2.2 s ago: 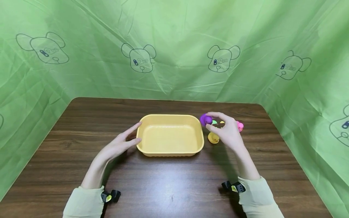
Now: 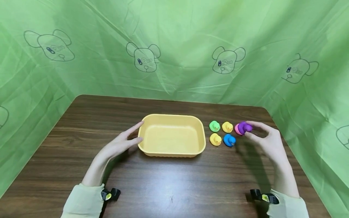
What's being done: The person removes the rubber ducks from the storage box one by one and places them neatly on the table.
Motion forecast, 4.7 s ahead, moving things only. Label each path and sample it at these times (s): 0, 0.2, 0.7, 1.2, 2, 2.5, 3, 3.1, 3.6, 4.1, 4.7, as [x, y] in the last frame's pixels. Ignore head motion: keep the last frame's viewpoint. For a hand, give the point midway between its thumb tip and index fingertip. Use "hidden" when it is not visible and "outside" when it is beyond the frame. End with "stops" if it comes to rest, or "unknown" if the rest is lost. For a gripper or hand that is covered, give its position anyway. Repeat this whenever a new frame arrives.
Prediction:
purple rubber duck: [244, 128] [246, 128] [246, 132] [247, 135] [244, 139] stops
right hand: [247, 128] [248, 129] [250, 132] [251, 135] [246, 140] [245, 141] [244, 141] [244, 142] [244, 142] [248, 137] [250, 131]

